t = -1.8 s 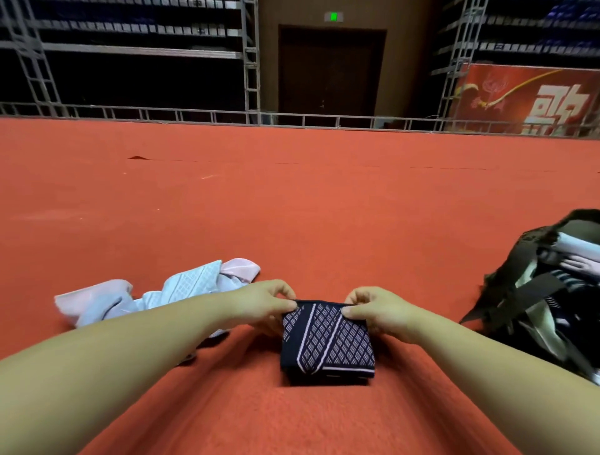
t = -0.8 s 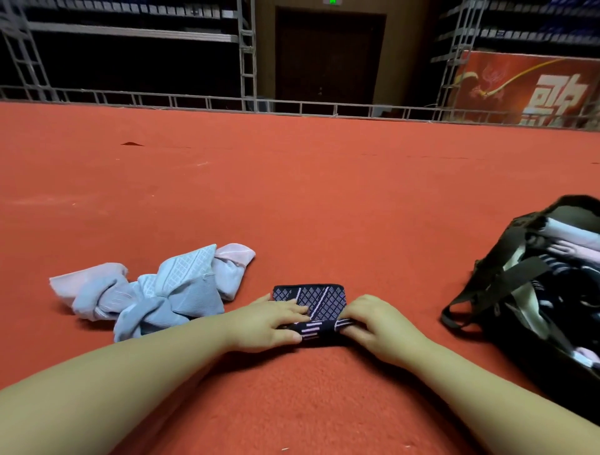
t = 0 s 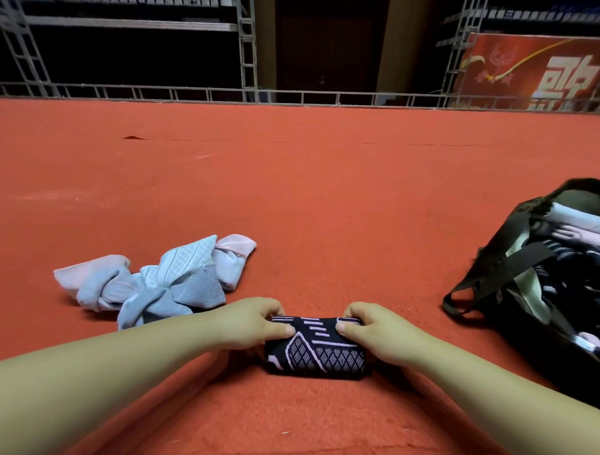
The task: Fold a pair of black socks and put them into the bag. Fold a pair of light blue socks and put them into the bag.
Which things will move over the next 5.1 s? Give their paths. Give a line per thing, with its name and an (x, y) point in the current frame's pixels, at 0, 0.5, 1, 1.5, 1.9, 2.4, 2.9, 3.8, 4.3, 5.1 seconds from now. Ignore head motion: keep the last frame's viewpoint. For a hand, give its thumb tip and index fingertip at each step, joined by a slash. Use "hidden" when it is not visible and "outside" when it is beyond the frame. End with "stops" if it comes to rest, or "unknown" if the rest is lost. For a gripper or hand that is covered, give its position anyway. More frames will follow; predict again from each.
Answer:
black patterned sock: (315, 347) (320, 353) (452, 301) outside outside outside outside hidden hidden hidden
light blue sock: (191, 274) (191, 274) (191, 274) (191, 274) (191, 274) (191, 274) (191, 274) (207, 280) (283, 285) (303, 291)
pink sock: (232, 259) (232, 259) (232, 259) (232, 259) (232, 259) (232, 259) (232, 259) (232, 259) (206, 250) (214, 249)
left hand: (294, 330)/(284, 331) (308, 338)/(288, 329) (405, 277)/(406, 268) (593, 254)/(589, 235) outside outside (484, 227)/(482, 226) (211, 271)/(207, 269) (269, 253)/(255, 259) (232, 231)/(239, 236)
right hand: (334, 323)/(345, 333) (330, 340)/(353, 341) (465, 287)/(482, 266) outside outside outside/(598, 241) (531, 206)/(521, 214) (256, 284)/(255, 286) (274, 233)/(262, 236) (317, 240)/(297, 263)

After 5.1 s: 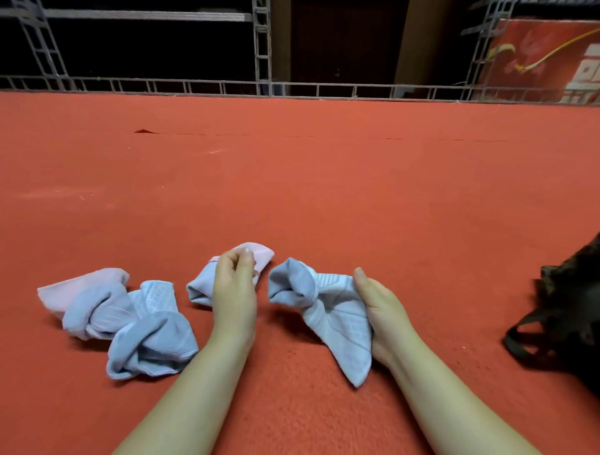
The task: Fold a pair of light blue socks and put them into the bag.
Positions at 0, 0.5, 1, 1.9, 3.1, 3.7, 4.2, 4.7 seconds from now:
light blue sock: (328, 314) (346, 337) (343, 327) (326, 336) (349, 327) (345, 127) (350, 358) (345, 340)
left hand: (247, 247)/(256, 253) (308, 292)/(303, 290) (271, 258)/(287, 271) (244, 249)/(268, 257) (289, 265)/(292, 302) (329, 133)/(327, 140) (318, 312)/(336, 321) (312, 328)/(329, 321)
right hand: (352, 261)/(324, 283) (343, 283)/(314, 296) (354, 279)/(357, 296) (371, 332)/(389, 339) (353, 306)/(340, 285) (371, 133)/(369, 140) (351, 312)/(371, 326) (341, 304)/(359, 291)

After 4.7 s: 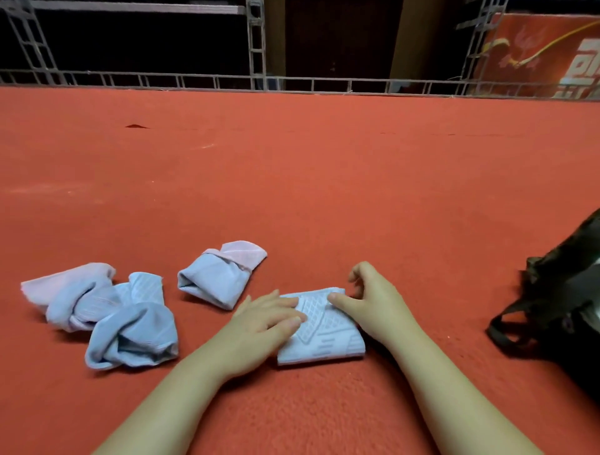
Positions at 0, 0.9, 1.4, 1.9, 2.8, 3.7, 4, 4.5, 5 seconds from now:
light blue sock: (320, 327) (325, 322) (317, 323) (359, 346) outside outside hidden outside outside
leopard-print bag: (562, 305) (562, 305) (562, 305) (562, 305) (562, 305) outside outside outside (541, 316)
left hand: (297, 320)/(315, 313) (306, 324)/(312, 329) (300, 301)/(283, 308) (329, 315)/(321, 315) outside outside outside outside (569, 365)/(509, 347)
right hand: (328, 296)/(346, 284) (345, 346)/(347, 325) (337, 307)/(342, 298) (368, 302)/(369, 317) outside outside outside outside (540, 283)/(545, 314)

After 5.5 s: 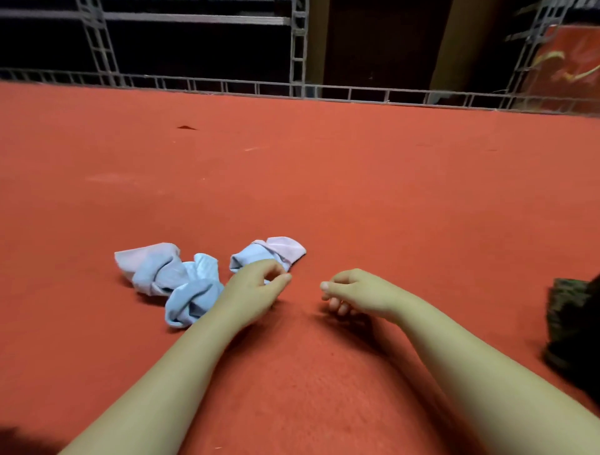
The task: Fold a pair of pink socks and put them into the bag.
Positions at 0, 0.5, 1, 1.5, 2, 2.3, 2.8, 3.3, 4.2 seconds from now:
pink sock: (267, 255) (268, 250) (318, 275) (317, 289) (321, 275) (323, 319) (323, 328) (330, 336) (350, 285)
left hand: (289, 275)/(285, 286) (278, 273)/(270, 253) (293, 249)/(295, 250) (307, 286)/(301, 289) (275, 245)/(297, 246) (293, 253)/(297, 262) (296, 249)/(301, 257) (314, 262)/(315, 276) (326, 198)/(316, 181)
right hand: (319, 285)/(324, 301) (334, 263)/(329, 279) (331, 275)/(320, 271) (325, 284)/(335, 286) (344, 269)/(349, 276) (343, 270)/(332, 279) (340, 261)/(334, 277) (335, 257)/(322, 269) (378, 186)/(417, 184)

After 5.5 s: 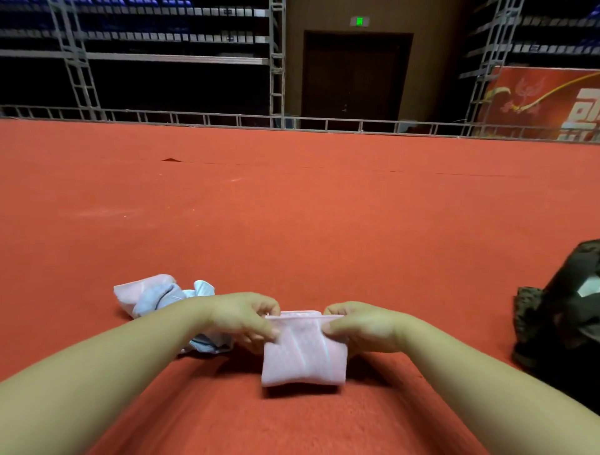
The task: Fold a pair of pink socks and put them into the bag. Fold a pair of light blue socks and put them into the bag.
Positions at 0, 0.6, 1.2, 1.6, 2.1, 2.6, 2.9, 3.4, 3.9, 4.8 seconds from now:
pink sock: (304, 350) (302, 340) (300, 337) (306, 343) (323, 338) (585, 341) outside outside outside hidden
left hand: (281, 341)/(272, 327) (297, 374)/(309, 335) (288, 363)/(296, 351) (285, 333)/(271, 349) (308, 326)/(306, 324) (531, 327)/(504, 313) outside outside (441, 279)/(436, 288) (216, 312)/(204, 313)
right hand: (320, 334)/(327, 329) (312, 315)/(317, 305) (329, 337)/(326, 340) (326, 329)/(328, 323) (333, 330)/(341, 335) (572, 322)/outside outside outside (486, 270)/(495, 273) (240, 320)/(246, 314)

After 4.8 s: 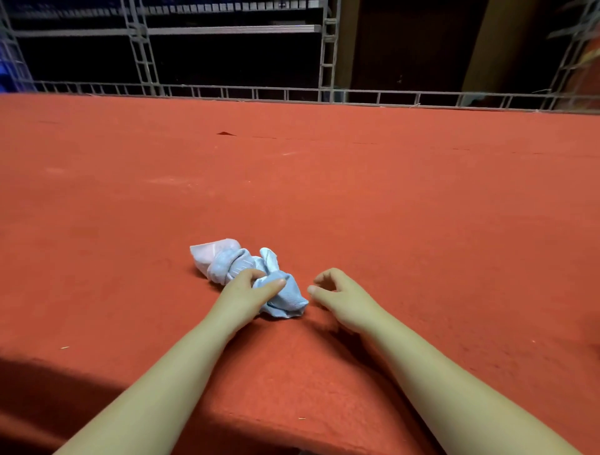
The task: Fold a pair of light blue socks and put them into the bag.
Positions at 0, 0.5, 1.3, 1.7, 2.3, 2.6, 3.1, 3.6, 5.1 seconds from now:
light blue sock: (279, 291) (365, 303) (388, 279) (389, 285) (375, 302) (377, 334) (404, 329) (483, 322) (421, 334)
left hand: (285, 277)/(271, 278) (365, 261)/(363, 266) (385, 280)/(373, 271) (360, 256)/(356, 267) (306, 242)/(317, 255) (329, 232)/(343, 265) (375, 235)/(365, 254) (430, 226)/(408, 223) (408, 350)/(397, 325)
right hand: (307, 287)/(312, 282) (383, 256)/(370, 275) (391, 266)/(394, 280) (399, 269)/(404, 280) (423, 292)/(435, 298) (407, 261)/(395, 287) (388, 247)/(383, 259) (484, 195)/(493, 221) (448, 324)/(456, 337)

